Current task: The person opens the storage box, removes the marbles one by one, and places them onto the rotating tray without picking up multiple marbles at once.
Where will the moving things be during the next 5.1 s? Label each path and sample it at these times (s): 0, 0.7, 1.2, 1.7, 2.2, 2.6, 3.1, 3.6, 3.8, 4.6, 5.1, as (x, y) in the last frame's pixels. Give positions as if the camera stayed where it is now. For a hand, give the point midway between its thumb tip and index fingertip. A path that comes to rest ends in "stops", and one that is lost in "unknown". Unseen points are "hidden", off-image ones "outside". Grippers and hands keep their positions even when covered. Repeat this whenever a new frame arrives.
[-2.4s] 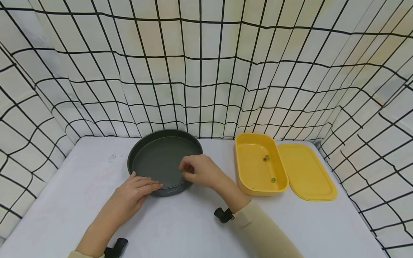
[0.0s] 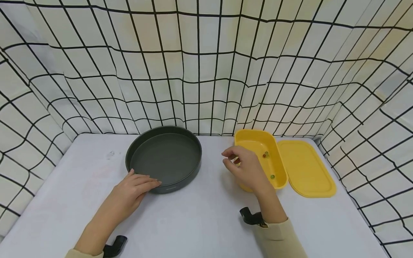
right hand: (215, 158) (234, 156) (236, 167) (236, 174) (238, 178) (239, 180) (240, 180) (239, 179) (238, 178) (235, 163) (230, 160)

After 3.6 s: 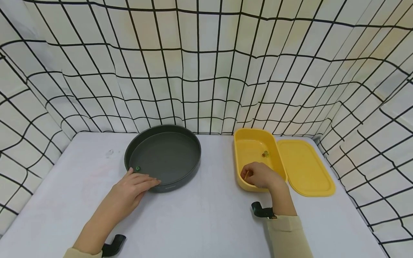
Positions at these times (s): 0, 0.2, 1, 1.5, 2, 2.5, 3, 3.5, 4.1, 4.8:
green glass marble: hidden hidden (244, 162) (240, 160) (232, 160) (221, 160) (205, 158) (190, 156) (178, 170) (168, 177)
right hand: (238, 178) (237, 177) (235, 162) (230, 159) (222, 160) (211, 160) (196, 158) (181, 156) (170, 171) (170, 174)

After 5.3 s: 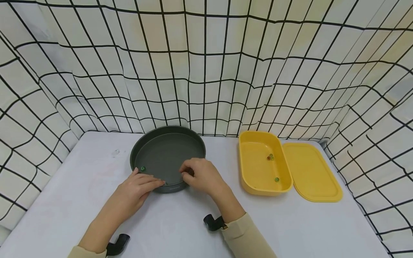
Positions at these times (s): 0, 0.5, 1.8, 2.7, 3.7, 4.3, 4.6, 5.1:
right hand: (175, 173) (188, 166) (242, 166) (239, 177) (243, 183) stops

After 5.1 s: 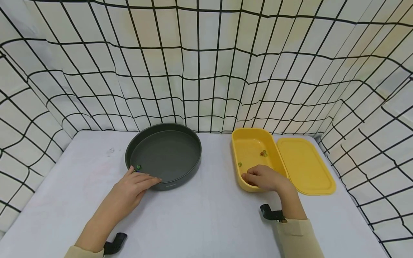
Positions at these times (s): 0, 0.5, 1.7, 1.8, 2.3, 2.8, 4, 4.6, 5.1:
yellow-green glass marble: hidden hidden (237, 151) (235, 151) (208, 146) (189, 145) hidden (173, 178) (173, 178)
right hand: (239, 181) (248, 155) (231, 145) (228, 147) (200, 143) (180, 144) (173, 167) (179, 158) (221, 144)

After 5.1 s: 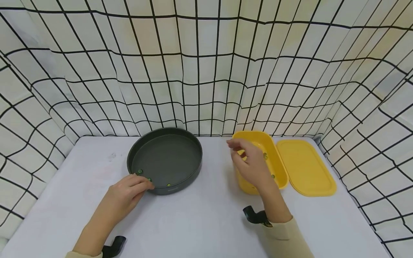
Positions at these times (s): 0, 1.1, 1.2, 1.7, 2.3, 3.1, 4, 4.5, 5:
green glass marble: (254, 188) hidden hidden hidden hidden hidden (242, 160) (238, 162) (231, 162)
right hand: (221, 147) (233, 174) (234, 174) (235, 178) (238, 181) (235, 177) (232, 160) (229, 162) (227, 164)

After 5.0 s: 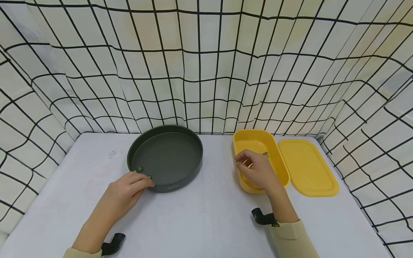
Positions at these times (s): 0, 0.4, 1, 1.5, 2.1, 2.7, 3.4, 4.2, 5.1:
green glass marble: (231, 161) (225, 161) (216, 162) (196, 157) (183, 165) (173, 174) hidden hidden (150, 178)
right hand: (228, 162) (227, 162) (207, 163) (189, 157) (175, 164) (166, 173) (165, 177) (171, 169) (248, 166)

